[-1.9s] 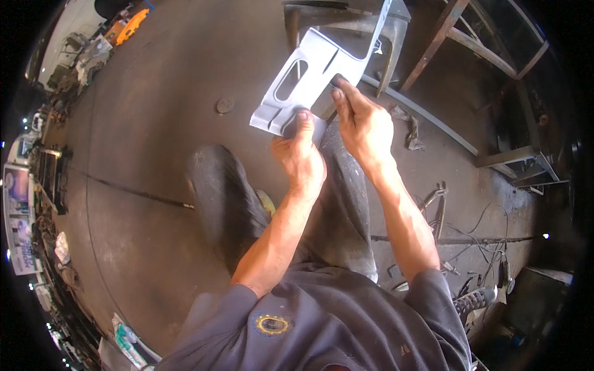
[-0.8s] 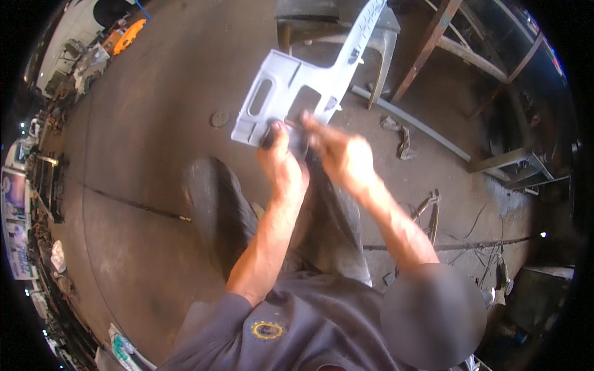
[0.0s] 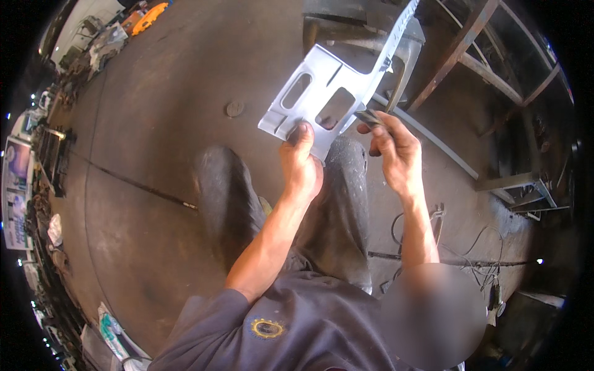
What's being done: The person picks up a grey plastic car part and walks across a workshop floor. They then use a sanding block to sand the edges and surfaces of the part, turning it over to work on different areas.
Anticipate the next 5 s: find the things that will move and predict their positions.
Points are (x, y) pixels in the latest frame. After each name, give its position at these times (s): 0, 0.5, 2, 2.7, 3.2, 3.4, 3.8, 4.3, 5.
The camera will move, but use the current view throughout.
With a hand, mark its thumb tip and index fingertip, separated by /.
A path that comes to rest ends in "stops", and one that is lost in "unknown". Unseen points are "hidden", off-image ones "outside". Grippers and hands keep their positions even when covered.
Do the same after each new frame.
grey plastic car trim panel: (339, 79) (351, 85) (369, 107) (373, 113) (374, 112) (373, 114) (372, 117) (371, 110) (374, 112)
small dark sanding block: (368, 118) (378, 144) (359, 154) (352, 159) (345, 153) (344, 157) (344, 163) (356, 162) (341, 159)
left hand: (305, 121)/(313, 113) (323, 132)/(324, 127) (336, 155)/(331, 154) (332, 154)/(327, 153) (331, 153)/(327, 150) (333, 156)/(326, 156) stops
right hand: (372, 129)/(369, 115) (374, 148)/(378, 148) (361, 154)/(366, 149) (343, 164)/(343, 156) (346, 159)/(349, 151) (344, 154)/(345, 150) (345, 165)/(342, 156) (358, 171)/(356, 158) (346, 159)/(348, 160)

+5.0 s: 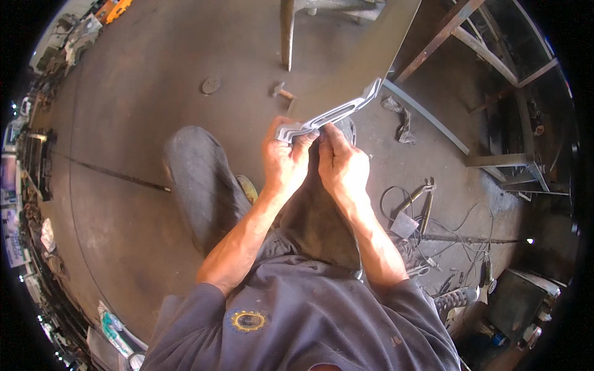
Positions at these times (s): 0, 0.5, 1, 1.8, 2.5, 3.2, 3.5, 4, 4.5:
grey plastic car trim panel: (360, 79) (357, 76) (353, 74) (344, 100) (308, 31) (278, 16) (256, 27) (237, 47) (238, 36)
small dark sanding block: (324, 131) (329, 121) (344, 102) (389, 61) (450, 13) (319, 118) (322, 120) (326, 123) (331, 127)
left hand: (314, 128)/(305, 127) (311, 126)/(304, 125) (305, 122)/(297, 114) (251, 183)/(249, 143) (350, 81)/(340, 63) (324, 49)/(318, 40) (325, 76)/(316, 62) (322, 106)/(319, 87) (315, 80)/(306, 57)
right hand: (329, 131)/(332, 133) (335, 130)/(333, 118) (354, 121)/(349, 105) (432, 33)/(398, 19) (440, 20)/(434, 15) (316, 131)/(324, 107) (309, 130)/(307, 115) (320, 149)/(318, 139) (330, 133)/(331, 112)

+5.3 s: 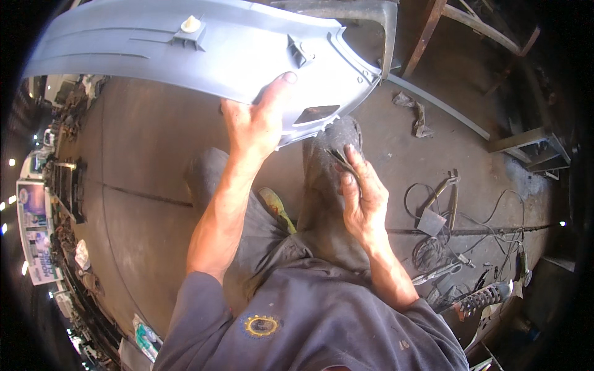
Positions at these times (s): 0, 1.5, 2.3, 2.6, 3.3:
grey plastic car trim panel: (227, 56) (236, 75) (253, 53) (274, 44) (335, 37)
small dark sanding block: (344, 161) (307, 150) (322, 112) (363, 154) (353, 130)
left hand: (286, 79)/(277, 69) (302, 110)/(296, 98) (307, 78)/(301, 72) (307, 61)/(300, 55) (348, 61)/(337, 74)
right hand: (346, 178)/(344, 152) (309, 157)/(314, 142) (328, 126)/(324, 111) (367, 165)/(367, 153) (353, 140)/(354, 126)

